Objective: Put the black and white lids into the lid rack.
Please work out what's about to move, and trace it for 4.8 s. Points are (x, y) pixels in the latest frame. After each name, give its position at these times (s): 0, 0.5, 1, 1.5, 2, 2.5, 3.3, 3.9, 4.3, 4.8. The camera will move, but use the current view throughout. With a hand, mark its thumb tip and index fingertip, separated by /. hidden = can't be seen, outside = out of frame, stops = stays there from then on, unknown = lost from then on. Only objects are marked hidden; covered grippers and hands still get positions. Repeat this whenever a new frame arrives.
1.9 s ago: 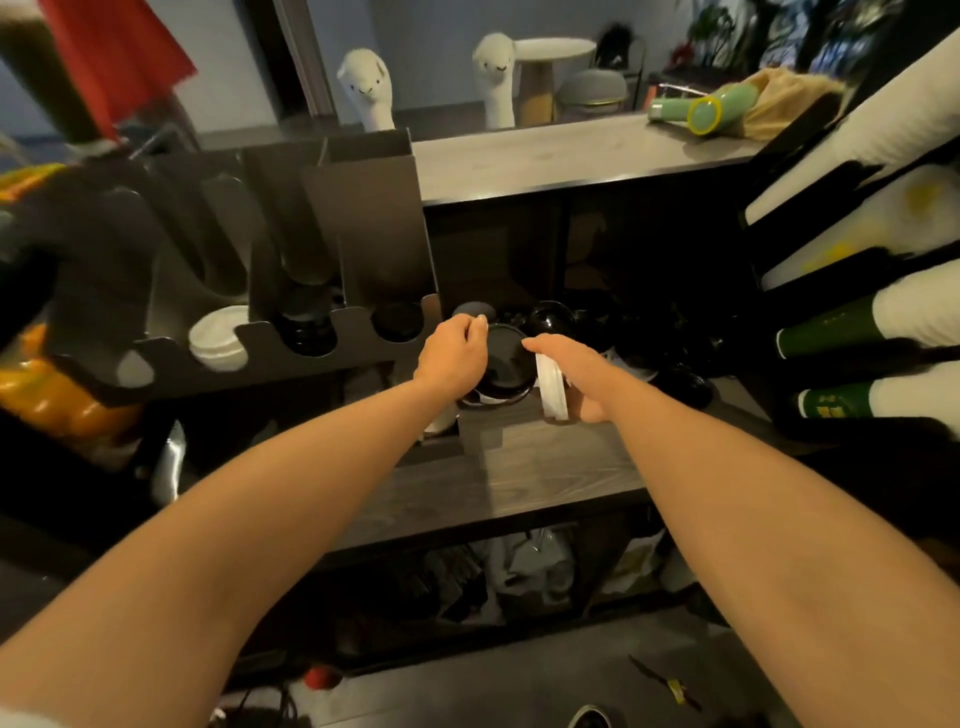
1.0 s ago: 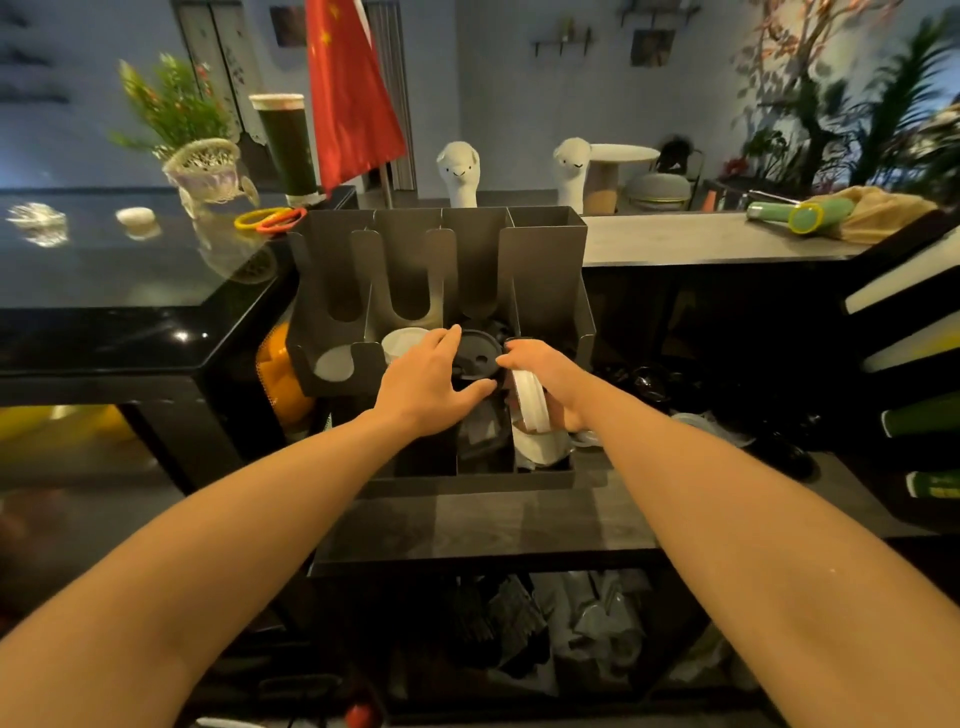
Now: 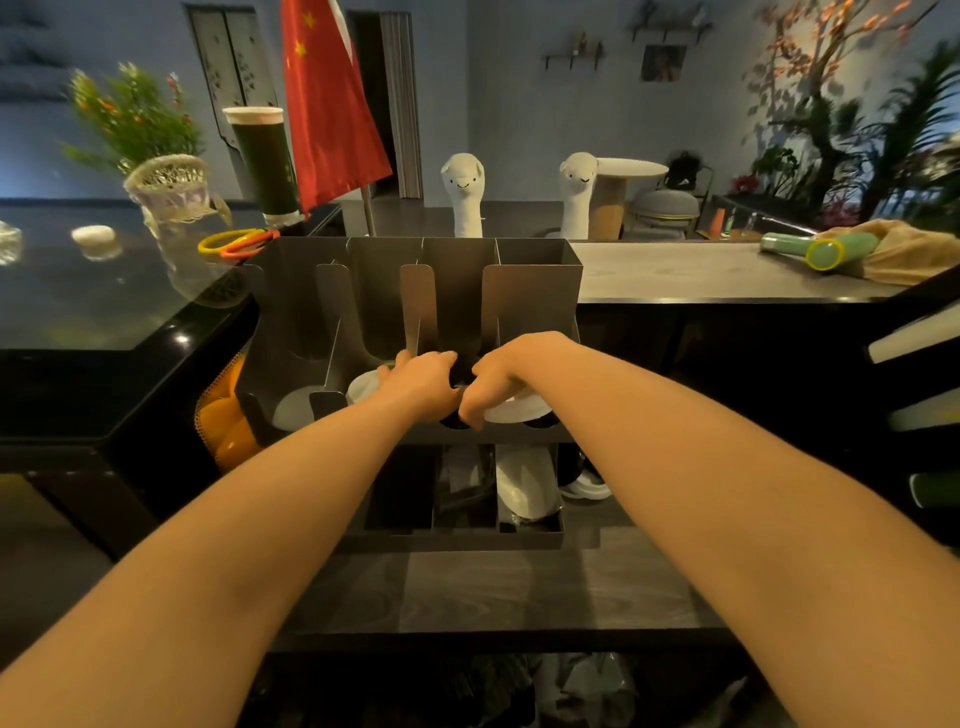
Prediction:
white cup lid: (516, 408) (514, 408) (509, 418) (456, 422) (408, 433) (390, 434) (365, 384) (381, 368) (382, 381) (381, 384)
white cup lid: (521, 405) (519, 405) (514, 420) (462, 426) (420, 438) (415, 447) (426, 447) (426, 412) (425, 418) (425, 423)
left hand: (458, 396)/(455, 355) (464, 404)/(456, 357) (465, 362)/(455, 339) (420, 405)/(442, 376) (431, 451)/(408, 390) (412, 449)/(392, 398) (391, 414)/(351, 348) (380, 404)/(380, 345) (383, 404)/(375, 369) (388, 394)/(377, 375)
right hand: (471, 418)/(474, 379) (469, 427)/(473, 389) (453, 420)/(463, 364) (429, 374)/(442, 376) (400, 368)/(410, 392) (401, 376)/(400, 400) (370, 411)/(395, 347) (364, 427)/(390, 390) (384, 441)/(393, 404) (383, 441)/(392, 410)

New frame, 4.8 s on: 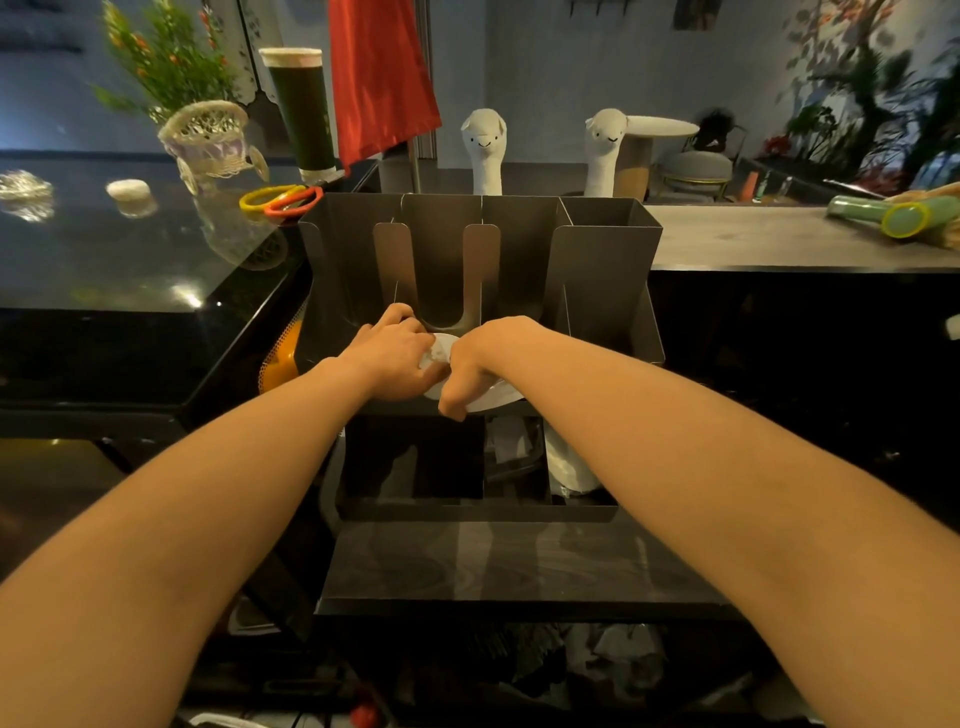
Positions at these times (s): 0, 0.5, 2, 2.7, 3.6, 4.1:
white cup lid: (494, 395) (497, 396) (439, 336) (436, 346) stops
left hand: (447, 364)/(431, 344) (446, 366)/(427, 348) (468, 362)/(412, 306) (454, 361)/(411, 338) (427, 330)/(416, 316) (481, 434)/(478, 446)
right hand: (450, 413)/(453, 381) (448, 411)/(452, 389) (456, 297)/(458, 303) (459, 342)/(457, 327) (451, 334)/(450, 301) (502, 452)/(506, 426)

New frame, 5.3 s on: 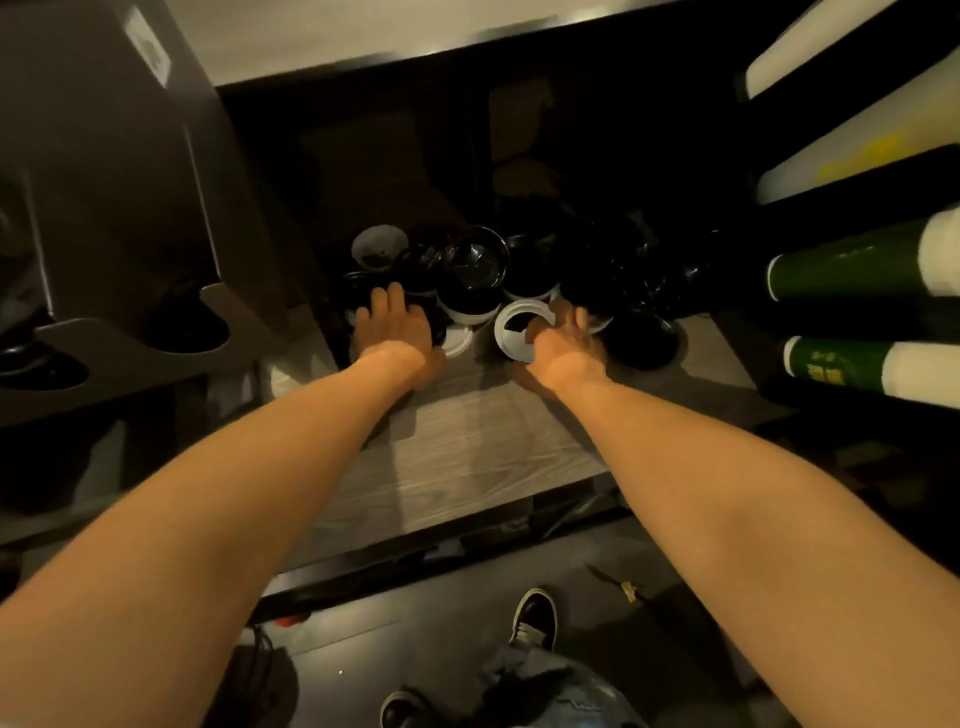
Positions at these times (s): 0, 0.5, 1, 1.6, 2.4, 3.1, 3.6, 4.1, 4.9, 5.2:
black cup lid: (422, 323) (432, 328) (441, 325) (357, 381) outside outside (15, 282) (18, 293) hidden hidden
white cup lid: (523, 329) (521, 327) (510, 314) (432, 393) (111, 478) (19, 354) (87, 358) (105, 355) outside outside
left hand: (440, 349)/(410, 311) (444, 351)/(425, 304) (466, 348)/(434, 282) (371, 395)/(350, 331) outside outside (30, 313)/(3, 279) (16, 310)/outside outside outside
right hand: (517, 366)/(533, 332) (507, 367)/(534, 309) (487, 351)/(518, 280) (400, 383)/(425, 347) outside/(60, 417) outside outside/(46, 337) outside/(27, 312) outside outside

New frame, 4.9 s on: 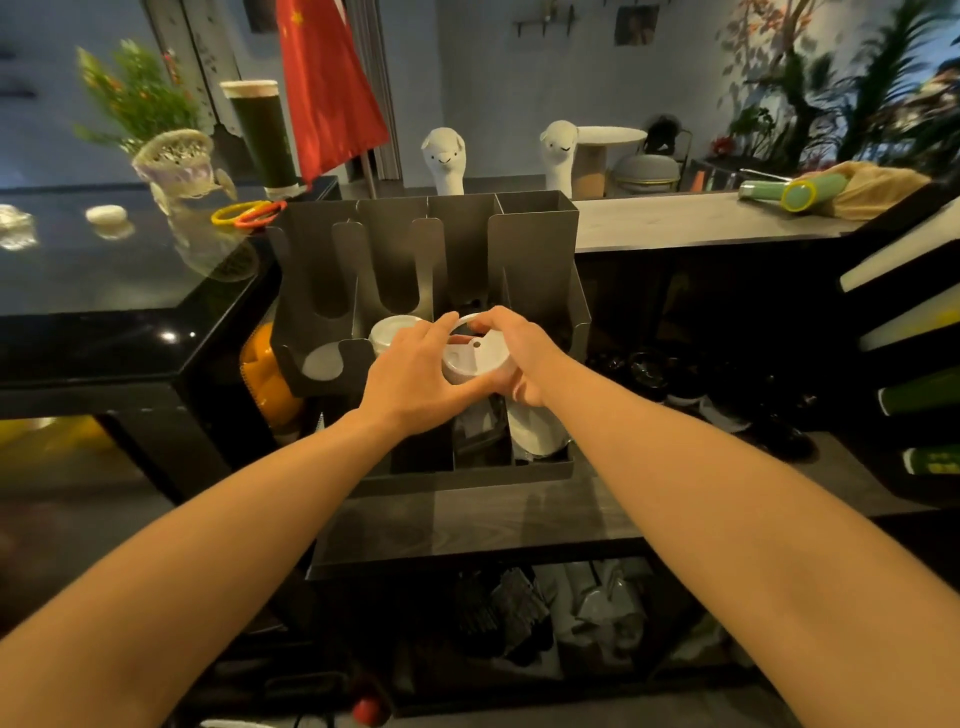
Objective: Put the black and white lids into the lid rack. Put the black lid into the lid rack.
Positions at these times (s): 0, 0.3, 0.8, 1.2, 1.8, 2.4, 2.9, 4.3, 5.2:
white cup lid: (475, 351) (431, 351) (390, 310) (399, 327) stops
black cup lid: hidden hidden hidden hidden hidden hidden hidden (622, 405) (629, 386)
left hand: (496, 365)/(456, 314) (456, 376)/(416, 322) (408, 332)/(372, 317) (410, 349)/(385, 329) (415, 353)/(386, 325) (402, 356)/(390, 359) (537, 443)/(526, 450) (638, 428)/(617, 385) (647, 407)/(627, 371)
right hand: (472, 321)/(467, 328) (443, 322)/(447, 328) (410, 296)/(413, 300) (415, 312)/(417, 307) (413, 325)/(414, 307) (417, 355)/(423, 330) (577, 443)/(585, 429) (637, 387)/(641, 368) (637, 360)/(658, 377)

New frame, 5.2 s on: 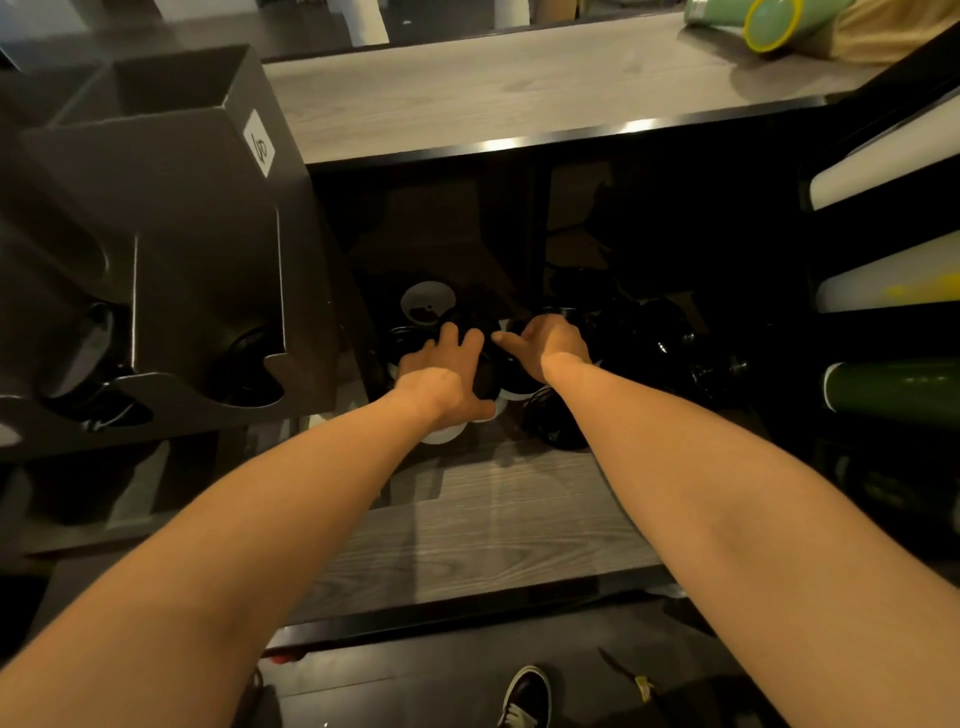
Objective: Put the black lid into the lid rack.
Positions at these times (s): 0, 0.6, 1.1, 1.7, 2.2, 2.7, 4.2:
black cup lid: (473, 375) (486, 385) (307, 498) (49, 484) (27, 348) (110, 354) outside
black cup lid: (521, 356) (536, 420) (348, 574) (191, 568) (140, 497) (203, 466) outside
left hand: (493, 408)/(475, 348) (508, 424)/(481, 332) (346, 555)/(311, 410) (86, 535)/(37, 387) (62, 394)/(19, 306) (124, 363)/(81, 299) (44, 556)/outside
right hand: (490, 331)/(520, 354) (524, 349)/(517, 343) (336, 440)/(377, 516) (132, 439)/(170, 393) (70, 394)/(91, 297) (142, 406)/(141, 300) (127, 340)/(136, 337)

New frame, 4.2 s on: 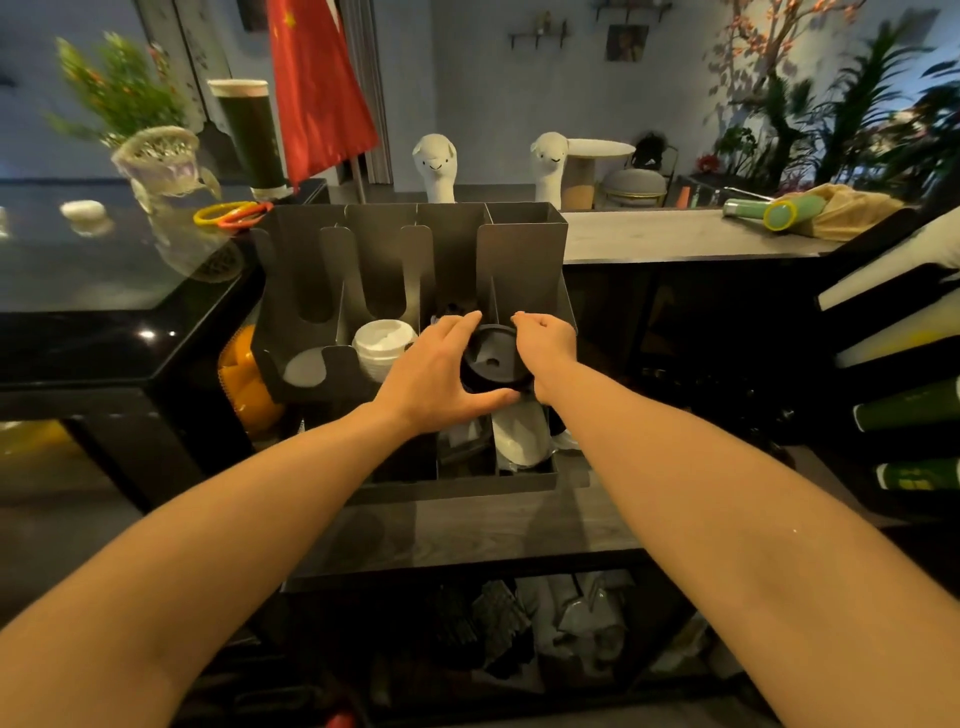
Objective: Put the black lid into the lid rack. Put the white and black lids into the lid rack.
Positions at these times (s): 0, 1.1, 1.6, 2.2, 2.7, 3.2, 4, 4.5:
black cup lid: (495, 357) (460, 333) stops
white cup lid: (576, 426) (576, 426) (576, 426) (576, 426) (576, 426) (576, 426) (576, 426) (596, 422)
left hand: (518, 391)/(480, 312) (469, 327)/(438, 314) (457, 327)/(435, 314) (462, 327)/(451, 350) (579, 446)/(560, 457) (630, 456)/(612, 439) (604, 443)/(589, 405) (619, 444)/(604, 397)
right hand: (519, 314)/(510, 318) (479, 309)/(481, 301) (484, 313)/(484, 313) (486, 352)/(481, 338) (586, 478)/(589, 466) (664, 445)/(665, 442) (636, 406)/(633, 402) (639, 385)/(636, 384)

